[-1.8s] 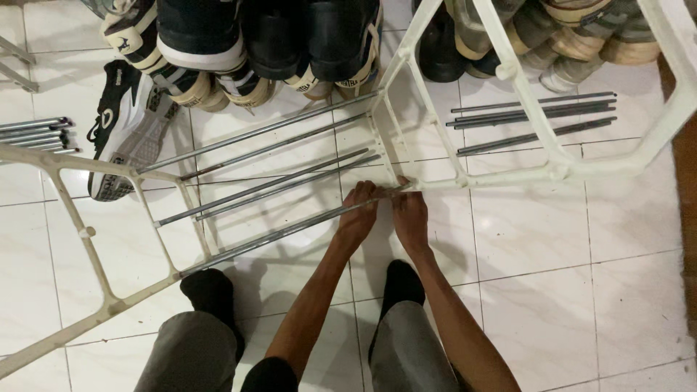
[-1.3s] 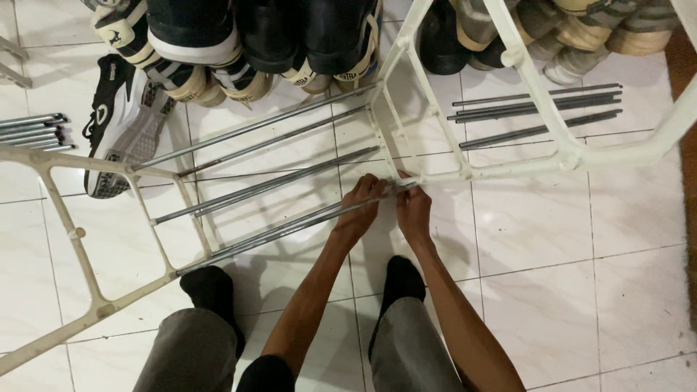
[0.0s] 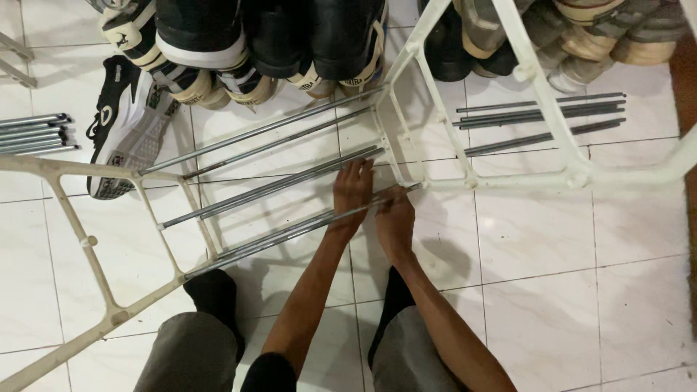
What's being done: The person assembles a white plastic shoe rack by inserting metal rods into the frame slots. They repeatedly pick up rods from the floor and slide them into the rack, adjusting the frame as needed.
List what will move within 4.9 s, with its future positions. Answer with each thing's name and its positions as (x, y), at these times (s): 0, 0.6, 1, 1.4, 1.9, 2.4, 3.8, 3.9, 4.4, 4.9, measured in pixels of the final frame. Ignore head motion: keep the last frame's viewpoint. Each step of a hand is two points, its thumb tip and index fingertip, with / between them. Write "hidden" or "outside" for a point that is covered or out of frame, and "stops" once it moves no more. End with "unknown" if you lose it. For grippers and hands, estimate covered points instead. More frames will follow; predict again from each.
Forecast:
left hand: (372, 172)/(370, 159) (356, 173)/(361, 153) (355, 176)/(362, 156) (356, 174)/(362, 156) (355, 176)/(362, 156) (359, 174)/(364, 156) (375, 163)/(378, 156) (376, 162)/(379, 158) (375, 158)/(378, 157) (377, 171)/(381, 157)
right hand: (385, 200)/(385, 194) (393, 170)/(397, 143) (395, 166)/(394, 141) (396, 163)/(393, 141) (396, 162)/(392, 142) (394, 159)/(393, 140) (385, 167)/(389, 151) (386, 167)/(389, 150) (383, 165)/(385, 146) (372, 166)/(394, 147)

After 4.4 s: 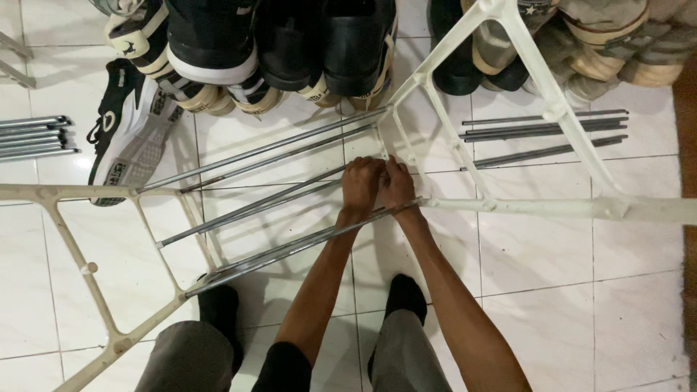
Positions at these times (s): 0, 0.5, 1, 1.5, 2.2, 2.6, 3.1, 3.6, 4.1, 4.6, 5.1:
white plastic shoe rack with metal rods: (291, 197) (294, 198) (288, 199) (286, 193) (286, 191) (288, 191) (300, 194) (296, 180) (300, 187) (298, 187) (295, 188)
left hand: (379, 168)/(382, 167) (381, 181)/(385, 167) (376, 196)/(378, 183) (381, 203)/(383, 200) (380, 201)/(383, 202) (383, 204)/(384, 201) (372, 171)/(376, 157) (370, 175)/(363, 146) (399, 241)/(407, 221) (353, 161)/(349, 153) (343, 141)/(348, 116)
right hand: (385, 174)/(388, 154) (375, 174)/(397, 156) (385, 223)/(400, 212) (401, 206)/(408, 188) (401, 207)/(405, 199) (397, 214)/(404, 198) (381, 201)/(384, 194) (377, 181)/(382, 160) (417, 181)/(418, 181) (379, 185)/(386, 184) (380, 160)/(389, 149)

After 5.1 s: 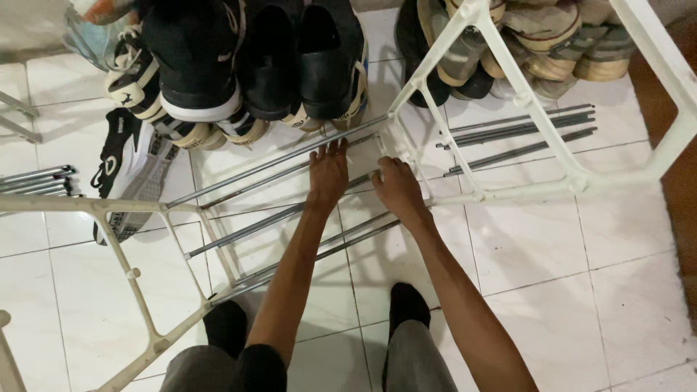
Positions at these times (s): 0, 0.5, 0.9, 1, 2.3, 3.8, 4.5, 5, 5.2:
white plastic shoe rack with metal rods: (300, 209) (305, 219) (308, 222) (308, 220) (306, 224) (311, 219) stops
left hand: (340, 161)/(341, 139) (351, 165)/(351, 164) (349, 165)/(349, 161) (350, 164)/(349, 162) (383, 211)/(381, 211) (416, 220)/(418, 215) (415, 214)/(417, 211) (420, 217)/(419, 213) (394, 198)/(397, 192)
right hand: (375, 174)/(382, 164) (372, 167)/(386, 148) (376, 172)/(389, 149) (377, 175)/(389, 151) (390, 228)/(396, 227) (433, 221)/(432, 205) (426, 222)/(430, 202) (422, 226)/(431, 224) (402, 231)/(411, 227)

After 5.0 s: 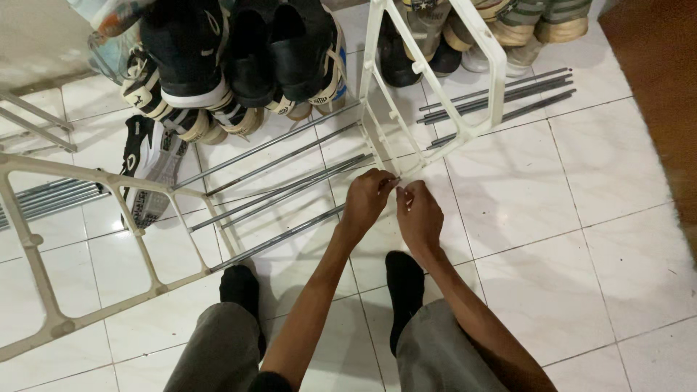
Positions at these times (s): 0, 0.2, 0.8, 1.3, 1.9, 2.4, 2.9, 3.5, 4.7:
left hand: (393, 183)/(393, 179) (366, 165)/(368, 160) (324, 132)/(328, 113) (351, 131)/(353, 130) (350, 128)/(351, 131) (354, 145)/(354, 140) (337, 177)/(340, 174) (350, 168)/(351, 163) (343, 164)/(352, 152)
right hand: (397, 191)/(406, 189) (377, 196)/(385, 191) (355, 132)/(370, 102) (374, 132)/(377, 122) (370, 142)/(376, 121) (358, 189)/(362, 167) (359, 197)/(362, 179) (410, 205)/(410, 215) (386, 158)/(384, 135)

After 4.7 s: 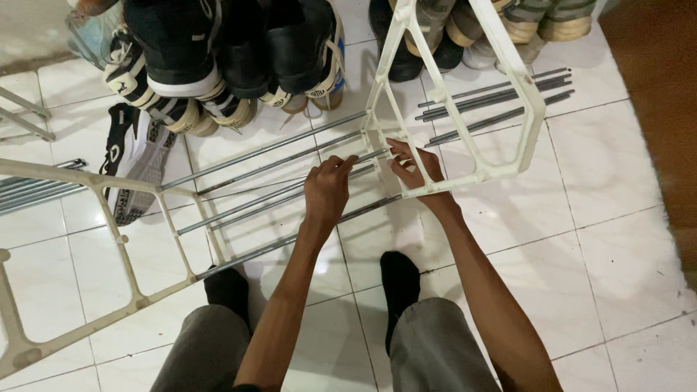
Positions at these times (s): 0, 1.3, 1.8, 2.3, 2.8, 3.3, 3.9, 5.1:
left hand: (346, 168)/(355, 156) (339, 176)/(349, 158) (337, 175)/(346, 156) stops
right hand: (390, 162)/(389, 138) (369, 194)/(382, 166) (367, 172)/(387, 141) (383, 165)/(387, 138) (382, 161)/(387, 138) (383, 157)/(388, 139) (385, 156)/(388, 139) (389, 153)/(389, 140)

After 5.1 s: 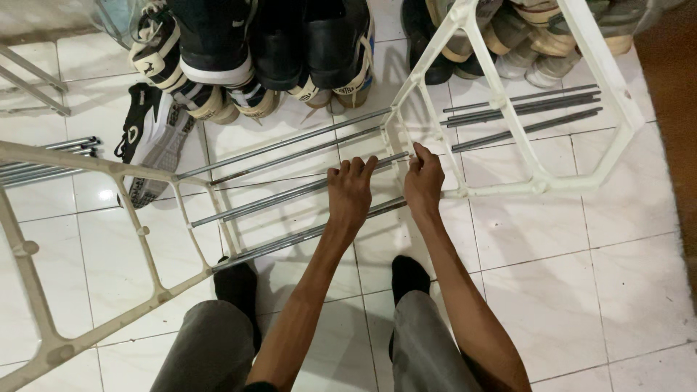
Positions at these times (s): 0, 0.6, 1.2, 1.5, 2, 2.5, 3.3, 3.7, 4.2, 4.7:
white plastic shoe rack with metal rods: (307, 189) (308, 190) (307, 185) (308, 187) (308, 189) (309, 186) (327, 170) stops
gray metal rod: (526, 132) (526, 132) (526, 132) (526, 132) (526, 132) (526, 132) (526, 132) (526, 132) (530, 156) (525, 164)
left hand: (361, 177)/(373, 157) (361, 176)/(374, 157) (368, 166)/(376, 155) (371, 166)/(378, 157) (363, 173)/(378, 157) (361, 165)/(374, 144) (473, 194)/(473, 183) (455, 169)/(461, 152) (457, 167)/(465, 154) (450, 179)/(454, 169)
right hand: (416, 157)/(416, 144) (418, 157)/(416, 143) (414, 170)/(417, 140) (411, 169)/(416, 139) (404, 175)/(416, 141) (388, 159)/(406, 126) (499, 174)/(502, 166) (473, 177)/(479, 147) (480, 171)/(482, 154) (497, 174)/(498, 166)

